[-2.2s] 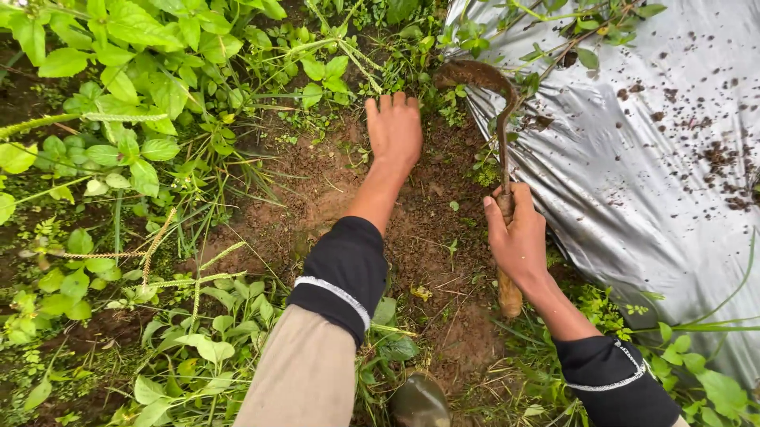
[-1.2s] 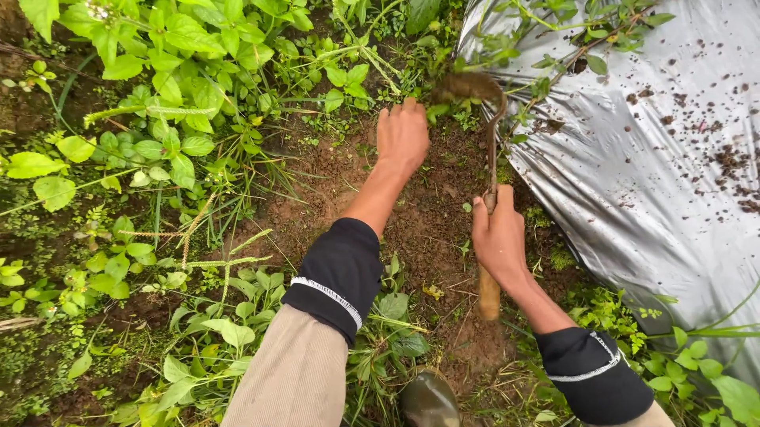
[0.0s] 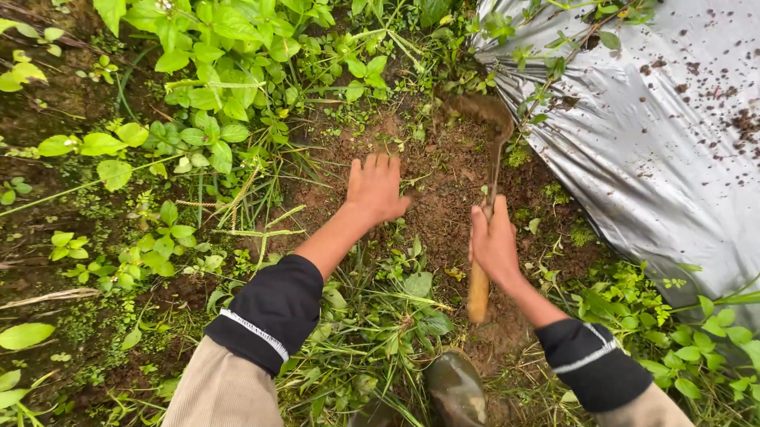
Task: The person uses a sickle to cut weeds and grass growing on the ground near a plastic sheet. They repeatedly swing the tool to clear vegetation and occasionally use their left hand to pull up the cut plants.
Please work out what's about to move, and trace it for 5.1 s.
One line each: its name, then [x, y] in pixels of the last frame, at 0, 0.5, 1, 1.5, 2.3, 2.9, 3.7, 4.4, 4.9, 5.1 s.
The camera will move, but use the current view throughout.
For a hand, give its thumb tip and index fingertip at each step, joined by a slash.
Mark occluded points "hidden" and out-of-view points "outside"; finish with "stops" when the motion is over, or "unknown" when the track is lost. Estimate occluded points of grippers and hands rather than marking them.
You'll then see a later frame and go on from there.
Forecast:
sickle with wooden handle: [494, 178] [533, 164] [503, 129] [508, 191] [517, 234] [449, 279] [456, 304] [473, 282] [537, 212] [497, 170]
left hand: [410, 198]/[395, 161] [442, 115]/[422, 107] [422, 127]/[422, 120] [426, 145]/[424, 145] [400, 203]/[392, 200] [378, 213]/[369, 220] [377, 234]/[382, 214] [351, 247]/[346, 233] [310, 245]/[327, 205] [310, 233]/[324, 206]
right hand: [475, 212]/[474, 213] [519, 202]/[519, 201] [493, 168]/[491, 167] [494, 220]/[490, 222] [507, 260]/[501, 264] [456, 306]/[454, 308] [464, 336]/[462, 338] [482, 311]/[481, 320] [538, 249]/[563, 264] [495, 207]/[518, 208]

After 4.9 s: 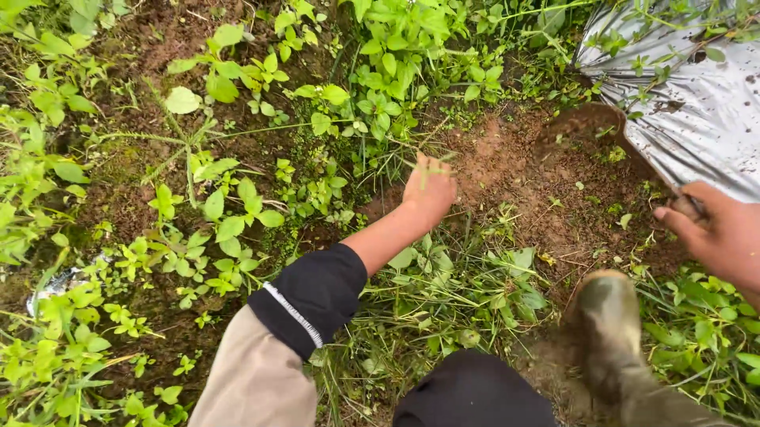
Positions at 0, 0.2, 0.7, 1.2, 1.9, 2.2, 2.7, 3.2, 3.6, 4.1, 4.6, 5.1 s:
sickle with wooden handle: [659, 180] [626, 142] [588, 114] [557, 86] [524, 89] [521, 84] [516, 60] [519, 52] [472, 112] [540, 36] [535, 48] [480, 118]
left hand: [435, 207]/[451, 176] [445, 192]/[457, 173] [406, 129]/[452, 132] [400, 122]/[410, 99] [417, 132]/[410, 128] [423, 126]/[415, 125] [415, 127]/[409, 121] [410, 128]/[407, 126] [406, 134]/[404, 134] stops
right hand: [659, 212]/[685, 224] [624, 172]/[643, 175] [588, 135]/[596, 142] [555, 106]/[550, 114] [525, 113]/[523, 116] [526, 105]/[521, 107] [508, 90]/[503, 89] [507, 83]/[501, 83] [470, 126]/[469, 132] [517, 65]/[516, 63] [512, 74]/[507, 75] [479, 133]/[477, 137]

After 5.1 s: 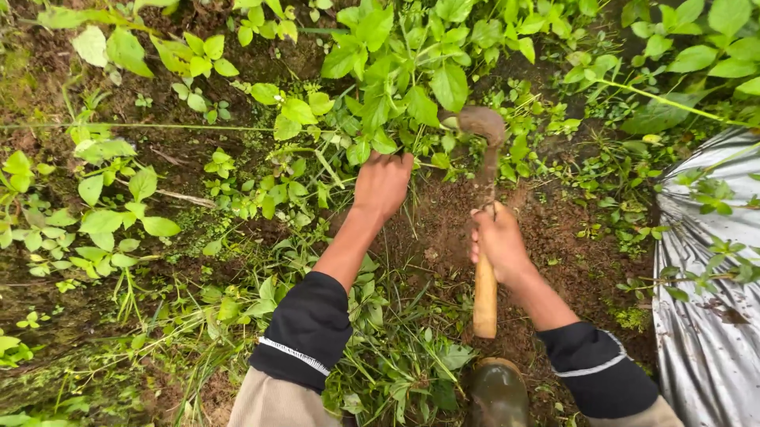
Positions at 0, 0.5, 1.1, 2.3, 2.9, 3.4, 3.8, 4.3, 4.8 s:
sickle with wooden handle: [487, 196] [605, 170] [528, 195] [504, 214] [602, 165] [616, 177] [629, 158] [603, 159] [475, 219]
tuft of long grass: hidden hidden hidden [420, 163] [412, 166] [412, 166] [412, 174] [410, 180] [406, 208]
left hand: [399, 167]/[400, 168] [403, 168]/[404, 171] [403, 180]/[403, 175] [401, 177]/[393, 167] [408, 190]/[396, 186] [406, 191]/[396, 193] [403, 194]/[392, 195] [402, 200]/[392, 204] [394, 221]/[385, 228]
right hand: [476, 212]/[472, 216] [551, 180]/[561, 166] [491, 214]/[488, 216] [488, 238]/[488, 240] [560, 178]/[556, 178] [587, 183]/[557, 179] [576, 169]/[569, 170] [551, 182]/[548, 182] [465, 240]/[462, 242]

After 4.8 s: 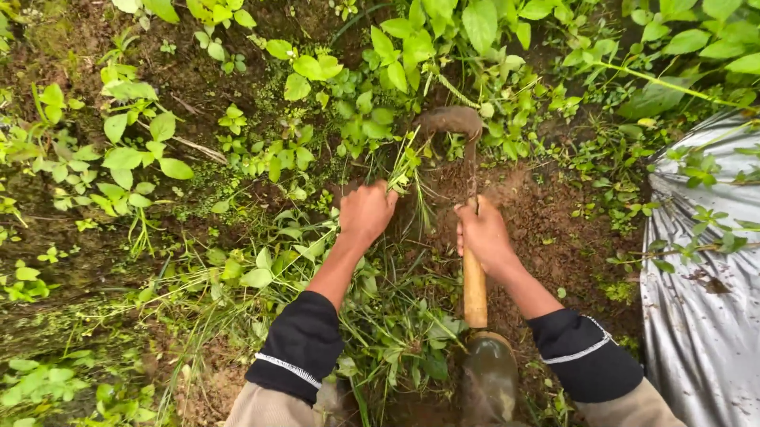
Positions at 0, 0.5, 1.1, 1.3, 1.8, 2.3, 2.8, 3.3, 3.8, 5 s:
sickle with wooden handle: [471, 190] [504, 191] [490, 199] [490, 180] [504, 174] [487, 169] [476, 169] [467, 174] [486, 196] [479, 174]
tuft of long grass: [405, 172] [445, 256] [416, 254] stops
left hand: [394, 193]/[385, 201] [431, 276]/[418, 257] [385, 148]/[360, 145] [365, 149]/[355, 155] [369, 163]/[372, 174] [364, 187]/[364, 195] [349, 151]/[348, 154] [389, 204]/[382, 206] [369, 202]/[373, 197] [366, 170]/[371, 181]
right hand: [461, 210]/[458, 212] [489, 221]/[486, 222] [475, 228]/[473, 232] [478, 204]/[472, 208] [483, 199]/[474, 202] [468, 196]/[461, 200] [451, 199]/[446, 200] [452, 199]/[443, 204] [486, 225]/[485, 227] [471, 204]/[463, 205]

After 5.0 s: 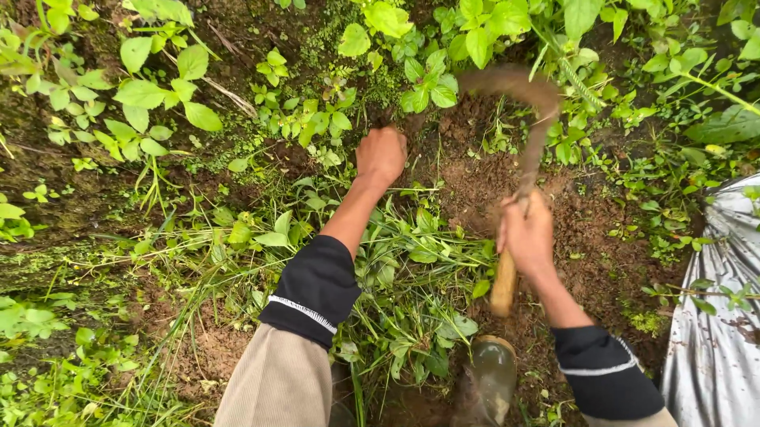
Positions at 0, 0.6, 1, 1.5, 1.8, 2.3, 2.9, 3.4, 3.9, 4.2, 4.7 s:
sickle with wooden handle: [528, 172] [555, 176] [517, 208] [583, 189] [594, 163] [548, 178] [541, 204] [497, 207] [546, 168] [510, 139] [448, 191]
left hand: [398, 145]/[400, 158] [417, 215]/[401, 213] [443, 166]/[419, 142] [454, 144]/[429, 143] [428, 143]/[429, 134] [422, 161]/[415, 164] [391, 228]/[388, 229] [358, 162]/[401, 112] [322, 118]/[320, 94] [301, 109]/[310, 93] [311, 138]/[311, 134]
right hand: [512, 203]/[503, 202] [533, 205]/[525, 203] [510, 234]/[505, 236] [563, 222]/[560, 225] [566, 191]/[561, 191] [521, 206]/[515, 209] [539, 233]/[546, 240] [498, 235]/[512, 246] [544, 207]/[577, 223] [506, 188]/[514, 203] [434, 225]/[425, 220]

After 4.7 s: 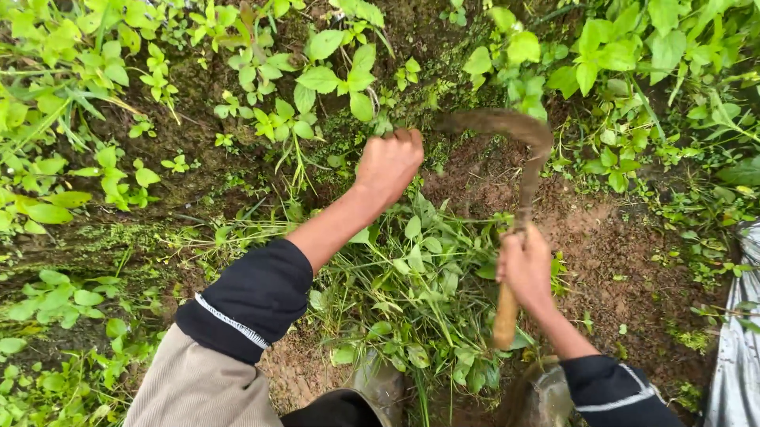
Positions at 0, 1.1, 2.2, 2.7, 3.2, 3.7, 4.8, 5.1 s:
sickle with wooden handle: [526, 208] [567, 201] [550, 147] [530, 156] [539, 155] [567, 97] [520, 123] [500, 164]
left hand: [403, 148]/[402, 145] [391, 168]/[402, 165] [416, 164]/[412, 167] [413, 168]/[414, 171] [414, 209]/[409, 196] [409, 179]/[392, 144] [380, 183]/[362, 160] [379, 186]/[362, 168]
right hand: [509, 239]/[500, 234] [583, 239]/[581, 247] [558, 171]/[563, 175] [537, 181]/[542, 178] [541, 175]/[546, 177] [537, 125]/[529, 140] [505, 147]/[502, 163] [499, 183]/[493, 184]

